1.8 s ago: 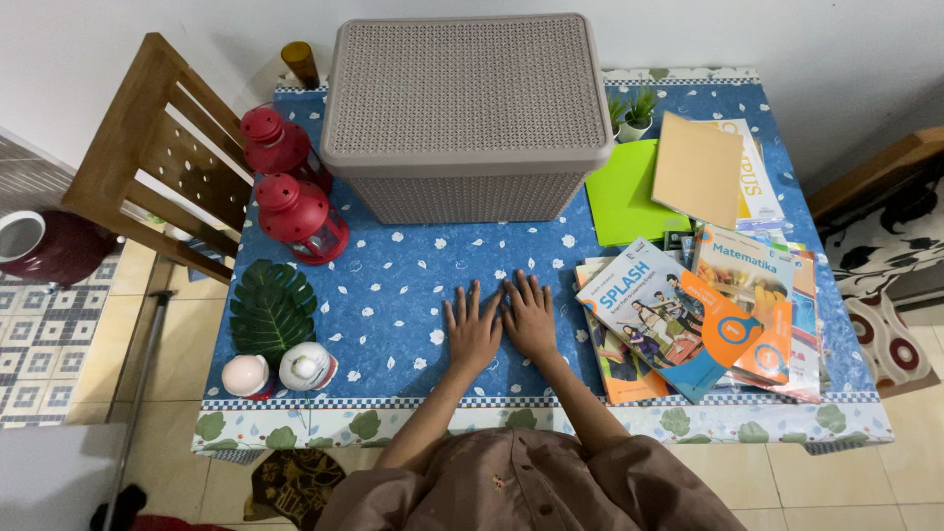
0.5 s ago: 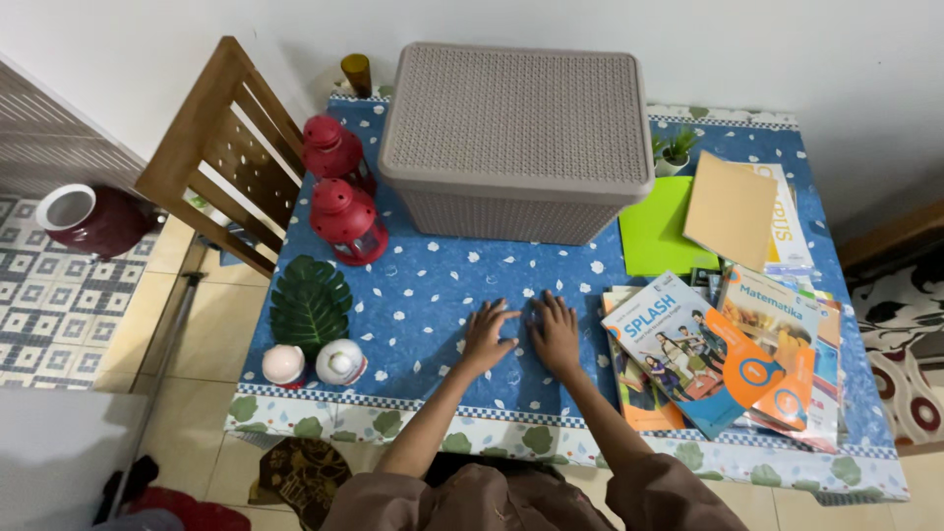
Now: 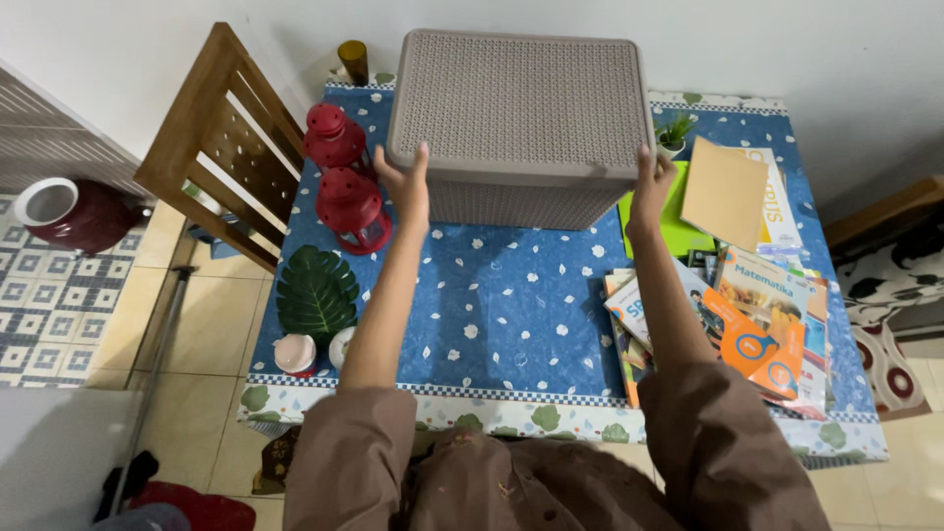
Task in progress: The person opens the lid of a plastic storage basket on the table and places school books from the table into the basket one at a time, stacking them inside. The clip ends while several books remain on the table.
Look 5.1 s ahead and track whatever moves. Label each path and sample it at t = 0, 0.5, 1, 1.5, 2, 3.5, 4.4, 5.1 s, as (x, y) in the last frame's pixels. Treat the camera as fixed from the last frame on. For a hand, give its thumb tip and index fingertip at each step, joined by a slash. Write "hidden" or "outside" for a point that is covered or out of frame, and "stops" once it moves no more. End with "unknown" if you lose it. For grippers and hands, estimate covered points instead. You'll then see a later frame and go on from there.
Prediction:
taupe plastic storage basket: (516, 204) (516, 204) (517, 207) (516, 249) (515, 295) (506, 207) stops
taupe plastic basket lid: (521, 100) (521, 98) (525, 107) (529, 154) (519, 193) (548, 65) (493, 93) (509, 78)
left hand: (423, 148)/(379, 145) (418, 156)/(382, 142) (417, 174)/(379, 158) (407, 249)/(372, 234) (392, 278)/(355, 259) (483, 288)/(473, 256) (490, 297)/(464, 303) (483, 289)/(459, 295)
right hand: (647, 153)/(662, 154) (637, 165)/(663, 156) (644, 180)/(668, 169) (653, 258)/(671, 240) (671, 286)/(683, 273) (745, 95)/(731, 80) (617, 71)/(600, 58) (613, 84)/(616, 75)

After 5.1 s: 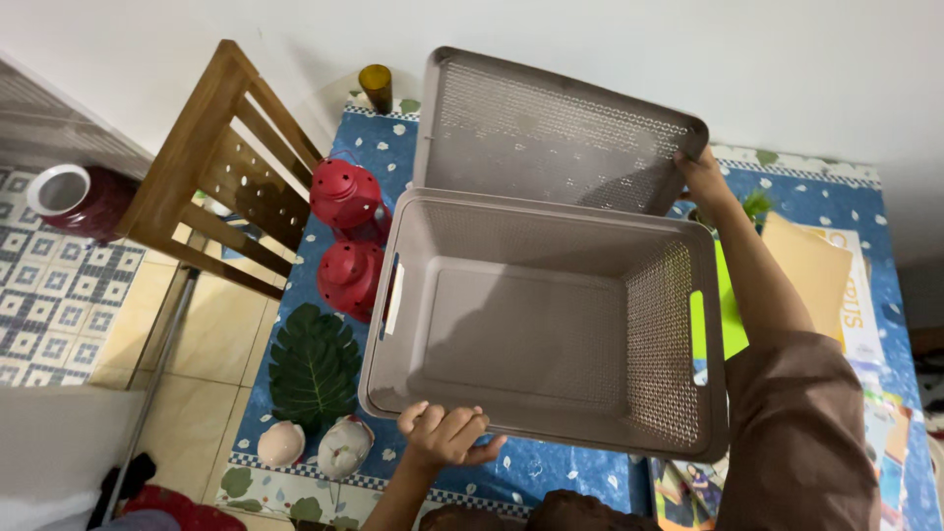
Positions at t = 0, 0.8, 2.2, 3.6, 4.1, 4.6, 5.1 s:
taupe plastic storage basket: (540, 324) (535, 323) (531, 325) (503, 309) (484, 287) stops
taupe plastic basket lid: (558, 140) (540, 144) (532, 150) (524, 139) stops
SPLASH English textbook: (699, 479) (699, 479) (699, 479) (699, 479) (699, 479) (734, 499) outside
left hand: (499, 429)/(471, 425) (499, 421)/(474, 411) (506, 427)/(469, 415) (472, 445)/(446, 436) outside (666, 510)/(634, 477) outside/(691, 488)
right hand: (679, 156)/(683, 143) (628, 192)/(639, 159) (625, 200)/(633, 181) (718, 395)/(730, 369) (743, 479)/(796, 452) (760, 496)/(794, 470) outside

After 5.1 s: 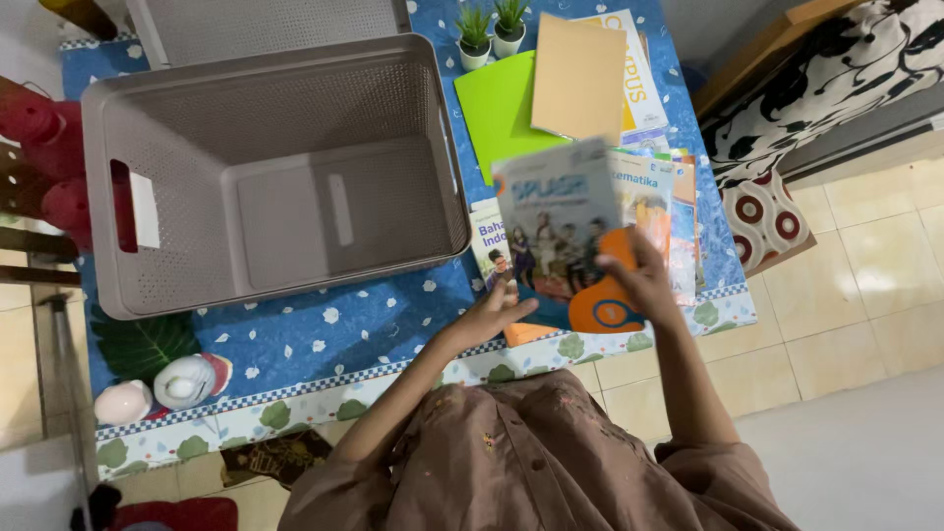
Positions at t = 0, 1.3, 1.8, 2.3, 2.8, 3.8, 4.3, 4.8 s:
SPLASH English textbook: (569, 239) (357, 236) (350, 235) (207, 251) (163, 87) (353, 224) (364, 225) (352, 222)
left hand: (532, 302)/(508, 273) (367, 474)/(415, 365) (291, 376)/(220, 277) (262, 362)/(187, 293) (304, 239)/(263, 189) (272, 293)/(261, 282) (270, 291)/(256, 280) (264, 286)/(244, 275)
right hand: (605, 263)/(611, 251) (418, 436)/(372, 335) (477, 258)/(434, 218) (355, 320)/(331, 214) (250, 138)/(265, 100) (336, 208)/(333, 177) (374, 192)/(341, 177) (415, 125)/(410, 92)

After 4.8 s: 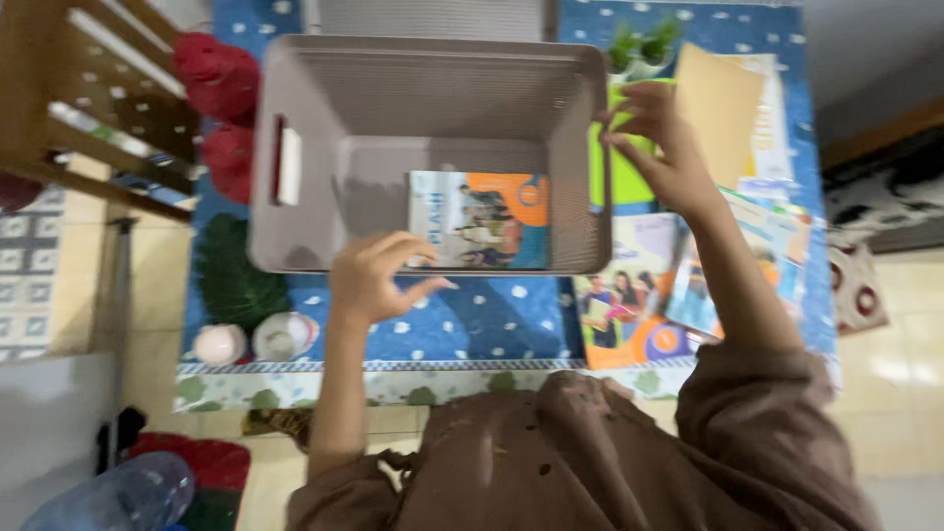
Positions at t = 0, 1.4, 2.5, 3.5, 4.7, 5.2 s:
Bahasa Indonesia textbook: (631, 292) (676, 297) (623, 261) (509, 148) (464, 170) (460, 177)
left hand: (438, 275)/(423, 260) (659, 318)/(650, 284) (598, 380)/(581, 248) (391, 291)/(367, 203) (319, 205)/(381, 151) (387, 214)/(349, 163)
right hand: (619, 149)/(630, 116) (708, 297)/(726, 289) (651, 365)/(672, 335) (603, 249)/(624, 214) (447, 121)/(463, 87) (436, 159)/(436, 123)

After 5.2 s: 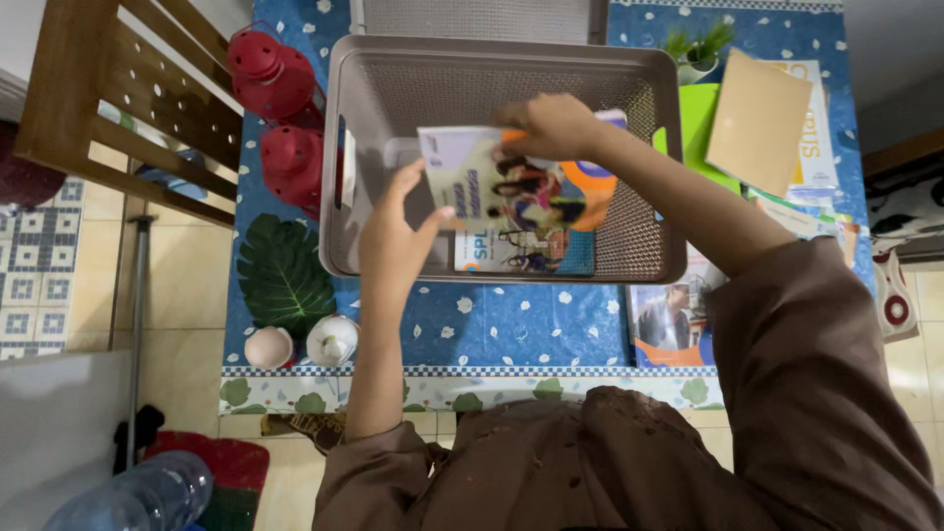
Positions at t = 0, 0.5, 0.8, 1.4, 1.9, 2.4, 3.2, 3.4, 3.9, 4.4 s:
Bahasa Indonesia textbook: (519, 177) (526, 210) (523, 215) (528, 221) stops
Matematika textbook: (789, 224) (789, 224) (789, 224) (789, 224) (789, 224) (789, 224) (788, 294) (793, 294) (776, 314) (813, 308)
left hand: (453, 213)/(418, 160) (452, 211)/(425, 166) (445, 202)/(419, 164) (434, 192)/(416, 163) (437, 201)/(423, 176) (497, 269)/(492, 287) (731, 330)/(706, 298) (721, 322)/(693, 294) (705, 321)/(686, 306) (773, 351)/(755, 309)
right hand: (495, 158)/(494, 122) (513, 183)/(506, 157) (525, 186)/(502, 161) (508, 215)/(464, 173) (491, 246)/(457, 223) (817, 260)/(827, 233) (776, 358)/(812, 347) (798, 361)/(821, 347) (792, 377)/(803, 358) (827, 365)/(821, 334)

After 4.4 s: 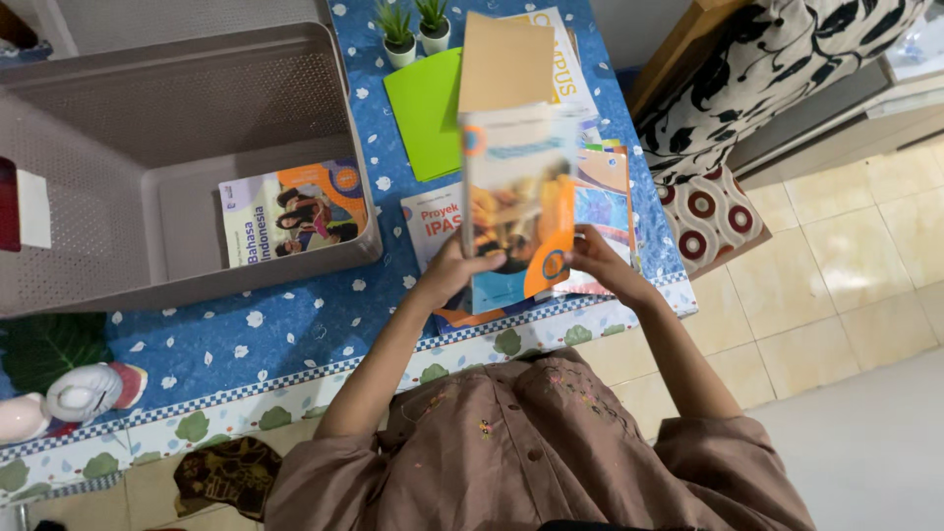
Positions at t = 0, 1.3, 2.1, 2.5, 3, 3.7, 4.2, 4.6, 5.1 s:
Matematika textbook: (519, 209) (510, 256) (485, 182) (402, 152) (240, 151) (213, 121) (271, 199) (291, 223) (321, 236)
left hand: (504, 260)/(493, 229) (469, 273)/(459, 253) (442, 265)/(336, 135) (300, 211)/(245, 135) (144, 239)/(72, 200) outside/(33, 60) (203, 167)/(198, 159) (245, 192)/(248, 187) (265, 204)/(248, 185)
right hand: (568, 258)/(565, 233) (538, 244)/(532, 225) (447, 185)/(400, 160) (356, 170)/(290, 162) (232, 138)/(141, 166) (252, 72)/(271, 33) (294, 154)/(266, 101) (336, 184)/(315, 154) (283, 148)/(273, 117)

